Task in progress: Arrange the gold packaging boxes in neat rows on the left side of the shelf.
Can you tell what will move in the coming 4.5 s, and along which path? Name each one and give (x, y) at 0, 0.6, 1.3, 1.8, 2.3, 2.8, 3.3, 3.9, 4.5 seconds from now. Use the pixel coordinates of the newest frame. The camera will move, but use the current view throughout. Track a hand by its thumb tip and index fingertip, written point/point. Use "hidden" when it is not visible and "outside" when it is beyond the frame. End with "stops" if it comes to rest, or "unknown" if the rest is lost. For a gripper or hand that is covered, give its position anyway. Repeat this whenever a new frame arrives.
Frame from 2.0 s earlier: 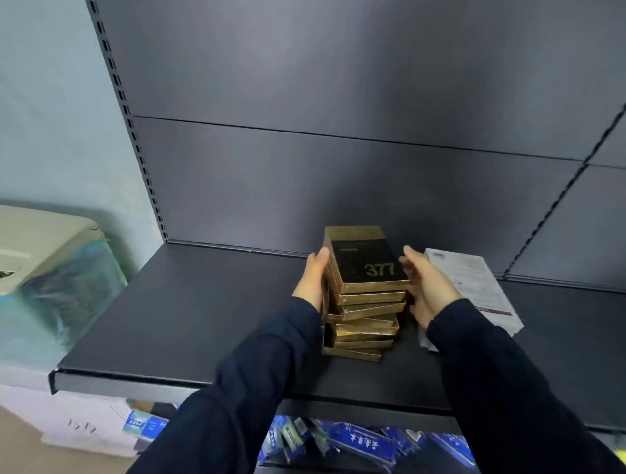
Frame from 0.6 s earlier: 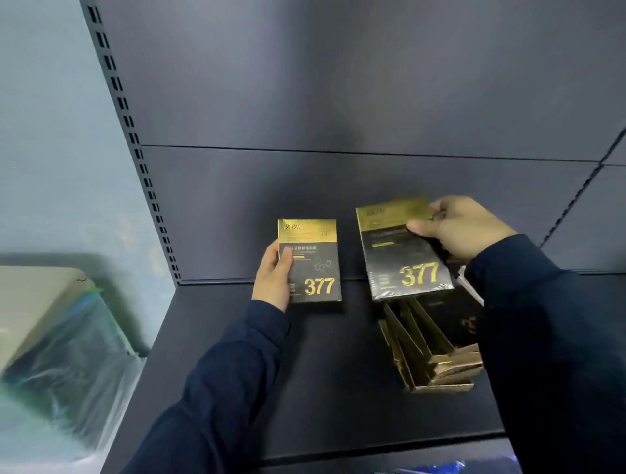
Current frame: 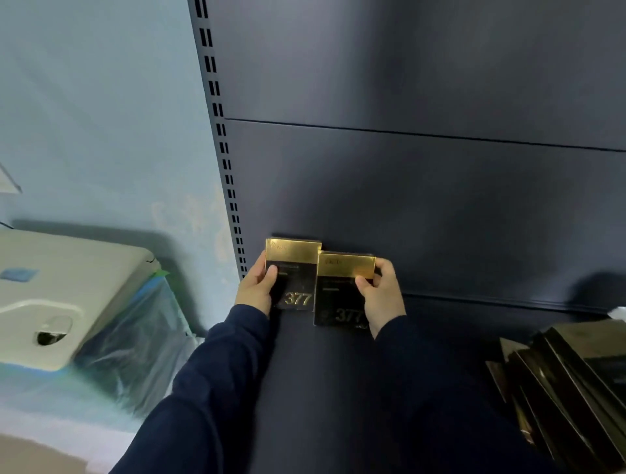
gold and black 377 box: (291, 274) (315, 248) (326, 244) hidden hidden hidden hidden hidden hidden
gold and black 377 box: (343, 289) (315, 281) (324, 278) (326, 272) (326, 272) (326, 272) (326, 272) hidden hidden
gold and black 377 box: (599, 362) (599, 362) (599, 362) (599, 362) (599, 362) (620, 311) (321, 311) (325, 290) (336, 298)
left hand: (276, 269)/(285, 246) (301, 275)/(297, 250) (310, 300)/(307, 265) (333, 286)/(333, 270) outside/(598, 374) outside (306, 329)/(307, 305) (311, 306)/(291, 284) (568, 363)/(547, 359)
right hand: (358, 278)/(360, 261) (327, 274)/(340, 253) (337, 299)/(350, 262) (390, 267)/(391, 251) outside outside (343, 342)/(342, 334) (340, 312)/(356, 282) outside

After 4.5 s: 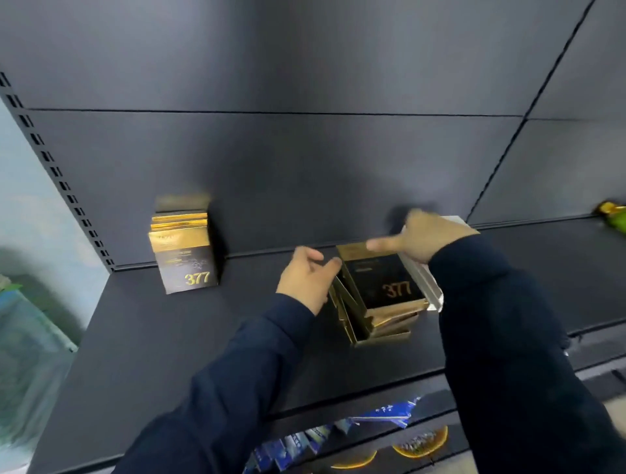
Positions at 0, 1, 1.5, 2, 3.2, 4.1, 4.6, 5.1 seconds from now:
gold and black 377 box: (379, 279) (201, 271) (184, 268) (178, 261) hidden hidden hidden hidden
gold and black 377 box: hidden (380, 282) (380, 284) (351, 249) (187, 282) (181, 274) stops
gold and black 377 box: hidden hidden hidden (373, 299) (373, 299) (365, 285) (308, 309) (193, 296)
left hand: (339, 258)/(327, 259) (181, 300)/(183, 282) (169, 289)/(158, 283) (190, 277)/(182, 272) (163, 282)/(156, 269) (341, 287)/(328, 278) (277, 287)/(262, 264) (174, 315)/(174, 304)
right hand: (366, 245)/(402, 233) (262, 283)/(267, 260) (368, 283)/(388, 284) (352, 243)/(367, 237) (212, 298)/(212, 288) (350, 313)/(386, 265) (341, 329)/(292, 262) (215, 295)/(229, 259)

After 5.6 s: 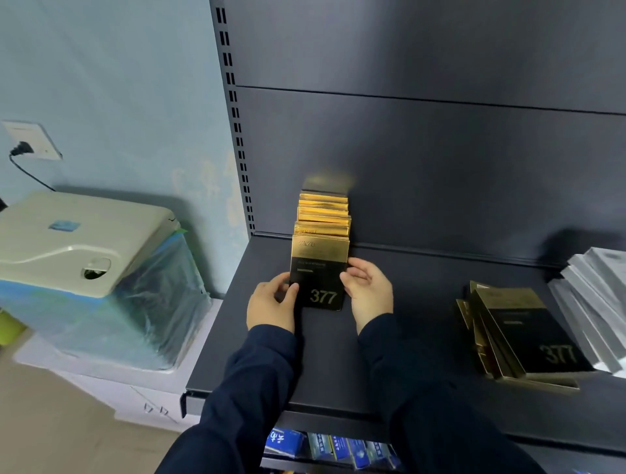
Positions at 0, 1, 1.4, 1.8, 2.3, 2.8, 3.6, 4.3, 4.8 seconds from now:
gold and black 377 box: (531, 330) (531, 330) (539, 330) (602, 339) (528, 309) (330, 287) (320, 287) (348, 294) (348, 294)
gold and black 377 box: hidden hidden hidden (517, 345) (425, 317) (290, 278) (319, 247) hidden hidden
gold and black 377 box: hidden hidden hidden hidden hidden (510, 323) (510, 323) (510, 323) (523, 317)
left hand: (293, 282)/(294, 272) (451, 317)/(441, 297) (491, 342)/(483, 330) (505, 357)/(480, 340) (401, 348)/(401, 338) (283, 314)/(291, 301) (299, 322)/(297, 280) (429, 333)/(434, 301) (494, 347)/(476, 288)
right hand: (341, 276)/(344, 260) (492, 345)/(552, 313) (497, 352)/(554, 323) (579, 318)/(573, 334) (509, 319)/(504, 306) (325, 301)/(343, 277) (322, 299)/(348, 268) (459, 349)/(495, 311) (557, 298)/(555, 324)

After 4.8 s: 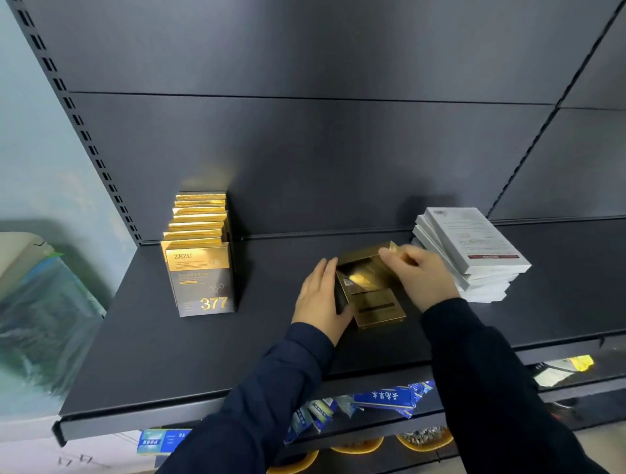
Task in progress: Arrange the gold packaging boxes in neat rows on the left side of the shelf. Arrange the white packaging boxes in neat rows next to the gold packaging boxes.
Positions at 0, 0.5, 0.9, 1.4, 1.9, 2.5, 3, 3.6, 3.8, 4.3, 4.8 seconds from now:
gold and black 377 box: (368, 271) (322, 281) (265, 298) (212, 306) (185, 299) (193, 271) (194, 267) hidden hidden hidden hidden
gold and black 377 box: (377, 306) (377, 306) (356, 290) (314, 276) (261, 289) (186, 310) (195, 303) stops
white box with red corner: (476, 237) (476, 237) (476, 237) (476, 237) (476, 237) (476, 237) (476, 237) (476, 237) (476, 237) (458, 243) (442, 244)
left hand: (352, 301)/(335, 255) (302, 283)/(305, 280) (248, 301)/(249, 298) (189, 314)/(194, 307) (163, 311)/(166, 306) (162, 294)/(169, 281) (159, 283)/(187, 276) (184, 254)/(188, 233) (270, 234)/(275, 215) (448, 260)/(470, 231) (445, 258)/(464, 230)
right hand: (380, 250)/(386, 271) (371, 238)/(369, 254) (336, 310)/(372, 282) (328, 274)/(313, 276) (289, 288)/(285, 264) (170, 289)/(182, 247) (183, 287)/(214, 255) (280, 252)/(304, 235) (336, 239)/(350, 220) (530, 239)/(501, 218) (488, 248)/(473, 238)

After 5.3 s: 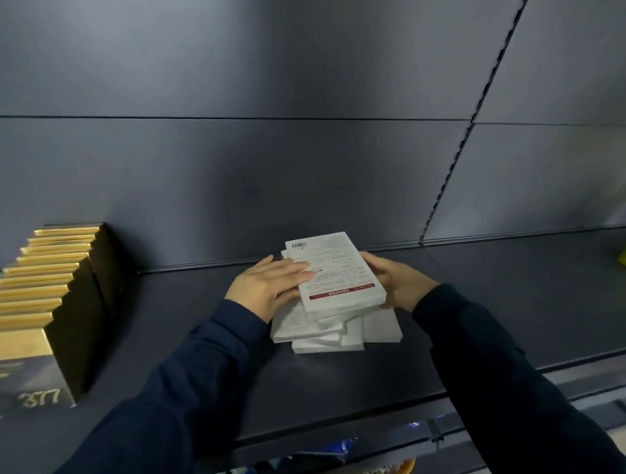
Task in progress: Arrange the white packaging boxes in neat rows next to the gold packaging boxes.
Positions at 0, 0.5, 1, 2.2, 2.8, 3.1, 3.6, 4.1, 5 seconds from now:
white box with red corner: (333, 272) (270, 242) (182, 275) (147, 239) (162, 208) (162, 208) (162, 208) (162, 208) hidden
white box with red corner: hidden (283, 309) (246, 288) (163, 242) (150, 255) stops
white box with red corner: hidden (259, 327) (259, 327) (259, 327) (259, 327) (266, 306) (230, 286) (191, 280) (72, 248)
left hand: (307, 289)/(313, 276) (238, 245)/(242, 235) (146, 266)/(160, 264) (160, 267)/(151, 251) (160, 288)/(126, 260) (203, 312)/(188, 285) (203, 301)/(205, 282) (188, 317)/(171, 299) (183, 305)/(168, 285)
right hand: (365, 294)/(343, 257) (307, 259)/(306, 220) (239, 334)/(248, 266) (196, 241)/(193, 223) (194, 238)/(214, 225) (251, 274)/(270, 262) (278, 250)/(266, 251) (238, 254)/(232, 240) (248, 266)/(259, 241)

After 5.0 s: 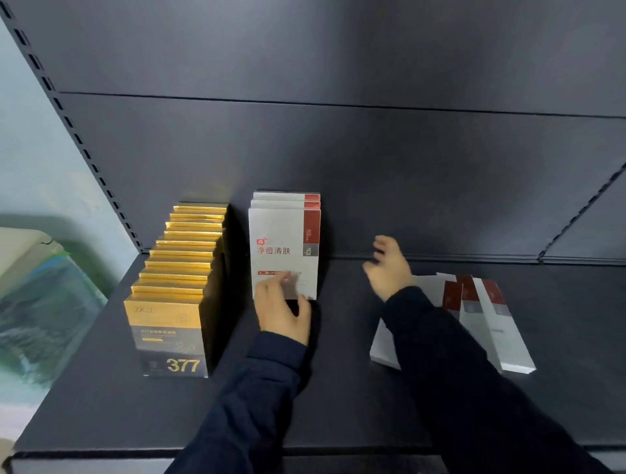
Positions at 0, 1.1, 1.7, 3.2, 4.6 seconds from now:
white box with red corner: (411, 321) (373, 311) (276, 275) (286, 222) hidden
white box with red corner: (472, 318) (441, 302) (332, 288) (286, 275) hidden
white boxes with red corner: (504, 324) (504, 324) (504, 324) (478, 318) (287, 290)
left hand: (301, 296)/(288, 274) (341, 305)/(341, 297) (263, 274)/(270, 264) (457, 345)/(450, 321) (285, 319)/(243, 291)
right hand: (365, 264)/(373, 239) (456, 321)/(458, 317) (350, 314)/(354, 304) (471, 334)/(507, 322) (302, 301)/(314, 271)

